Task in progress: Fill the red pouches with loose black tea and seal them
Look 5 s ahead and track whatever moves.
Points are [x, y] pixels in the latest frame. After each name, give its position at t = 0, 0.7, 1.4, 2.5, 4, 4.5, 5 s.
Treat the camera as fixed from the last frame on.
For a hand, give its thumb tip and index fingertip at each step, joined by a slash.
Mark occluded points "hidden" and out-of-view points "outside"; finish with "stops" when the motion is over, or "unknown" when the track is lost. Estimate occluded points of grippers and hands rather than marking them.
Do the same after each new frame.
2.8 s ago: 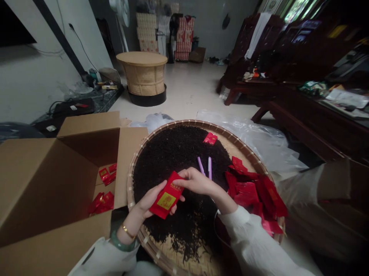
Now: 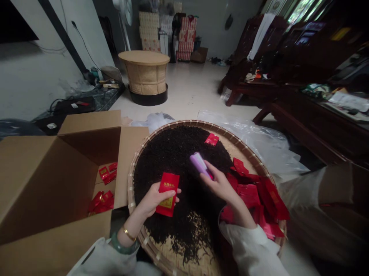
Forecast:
red pouch with gold label: [168, 195] [169, 200] [169, 208] [167, 204] [166, 203] [166, 203] [166, 200]
purple handheld heat sealer: [201, 166] [177, 183] [179, 187] [176, 184] [175, 181] [175, 181] [190, 175]
left hand: [177, 192]/[176, 187] [177, 190]/[178, 192] [170, 180]/[174, 180] [164, 174]/[179, 183] [163, 175]/[179, 193] stops
right hand: [200, 174]/[200, 160] [177, 185]/[173, 184] [175, 190]/[170, 185] [176, 187]/[172, 187] [175, 184]/[173, 186] [175, 184]/[173, 187] [190, 180]/[192, 172]

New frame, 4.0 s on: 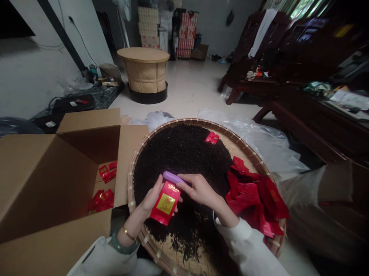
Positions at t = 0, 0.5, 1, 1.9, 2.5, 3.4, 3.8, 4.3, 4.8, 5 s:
red pouch with gold label: [165, 202] [166, 202] [166, 198] [167, 205] [169, 199] [124, 176] [97, 199] stops
purple handheld heat sealer: [175, 179] [175, 179] [189, 174] [195, 184] stops
left hand: [163, 174]/[179, 192] [162, 175]/[179, 192] [164, 174]/[179, 192] [170, 181]/[168, 190] [169, 177]/[178, 189] [168, 180]/[181, 188] [173, 183]/[180, 188] [174, 185]/[180, 187] stops
right hand: [175, 183]/[173, 184] [175, 183]/[172, 185] [190, 178]/[192, 171] [174, 182]/[174, 189] [177, 179]/[176, 187] [157, 174]/[151, 166] [220, 168]/[221, 161] [230, 177]/[226, 171] [212, 187]/[206, 178] [217, 185]/[209, 175]

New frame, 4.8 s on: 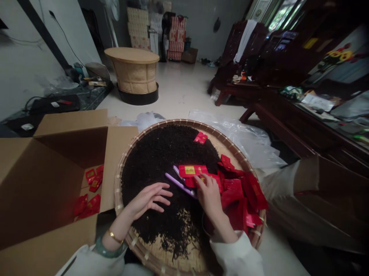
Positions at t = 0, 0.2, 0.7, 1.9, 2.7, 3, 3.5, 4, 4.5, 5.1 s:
red pouch with gold label: [191, 182] [194, 177] [194, 177] [162, 193] [161, 184] [162, 187] [164, 196] [163, 202] [167, 197] [163, 200]
red pouch with gold lettering: [193, 170] [196, 168] [194, 157] stops
left hand: [164, 187]/[168, 188] [164, 187]/[168, 187] [164, 186]/[168, 187] [168, 192]/[168, 183] [163, 184]/[164, 181] [152, 176]/[163, 180] [160, 192]/[167, 188] [162, 187]/[171, 192] [166, 200]/[169, 187] [167, 185]/[175, 196]
right hand: [201, 186]/[195, 177] [205, 183]/[198, 174] [194, 166]/[193, 159] [171, 187]/[165, 186] [176, 179]/[175, 183] [165, 197]/[163, 190] [170, 197]/[162, 196] [170, 207]/[155, 204] [170, 202]/[161, 201] [169, 194]/[174, 209]

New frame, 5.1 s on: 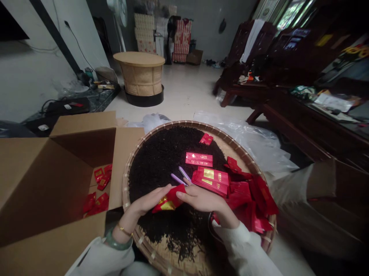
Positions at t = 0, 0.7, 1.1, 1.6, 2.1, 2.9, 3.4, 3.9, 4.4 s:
purple handheld heat sealer: [183, 177] [183, 177] [195, 174] [192, 164] stops
red pouch with gold label: [170, 199] [158, 189] [158, 188] [159, 191] [163, 201] [174, 194] [173, 202] [169, 200] [161, 196]
red pouch with gold lettering: [199, 159] [199, 159] [210, 157] stops
left hand: [173, 185]/[181, 197] [154, 170]/[170, 176] [154, 171]/[167, 177] [156, 173]/[167, 176] [170, 186]/[170, 187] [171, 188]/[172, 193] [180, 201]/[183, 198] [173, 189]/[179, 198] [160, 175]/[171, 187]
right hand: [175, 194]/[180, 209] [179, 193]/[173, 189] [178, 191]/[179, 174] [164, 203]/[165, 182] [169, 184]/[172, 183] [168, 210]/[169, 204] [173, 214]/[177, 222] [166, 206]/[164, 203] [187, 170]/[177, 168]

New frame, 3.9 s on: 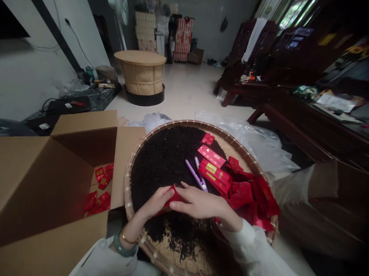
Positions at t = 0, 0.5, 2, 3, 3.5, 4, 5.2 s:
red pouch with gold label: [171, 199] [163, 196] [161, 192] [164, 192] [168, 190] [174, 192] [171, 189]
left hand: [175, 189]/[181, 198] [162, 175]/[173, 186] [157, 172]/[170, 181] [166, 189]/[166, 189] [171, 193]/[172, 193] [179, 195]/[178, 198] [176, 193]/[179, 193]
right hand: [169, 205]/[166, 202] [189, 170]/[179, 168] [186, 167]/[181, 166] [193, 166]/[191, 166] [194, 166]/[191, 164] [191, 164]/[186, 167] [188, 188]/[177, 177]

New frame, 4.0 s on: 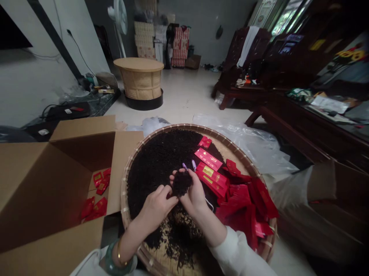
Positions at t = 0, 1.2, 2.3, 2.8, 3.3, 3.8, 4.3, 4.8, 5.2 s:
purple handheld heat sealer: [190, 166] [190, 166] [190, 166] [190, 166] [190, 166] [190, 166] [186, 173] [187, 174] [175, 177]
red pouch with gold label: [171, 196] [167, 193] [170, 198] [168, 198] [171, 196] [169, 191] [168, 188] [168, 188] [170, 192]
left hand: [175, 200]/[175, 202] [172, 197]/[175, 197] [171, 176]/[185, 192] [170, 173]/[185, 192] [176, 183]/[183, 182] [178, 187]/[178, 182] [173, 179]/[176, 178] [177, 186]/[178, 178] [181, 191]/[181, 185]
right hand: [186, 168]/[182, 171] [184, 191]/[173, 180] [173, 180]/[177, 190] [174, 180]/[184, 192] [177, 174]/[178, 173] [186, 167]/[183, 167] [190, 180]/[193, 169] [187, 177]/[187, 170] [183, 185]/[179, 176]

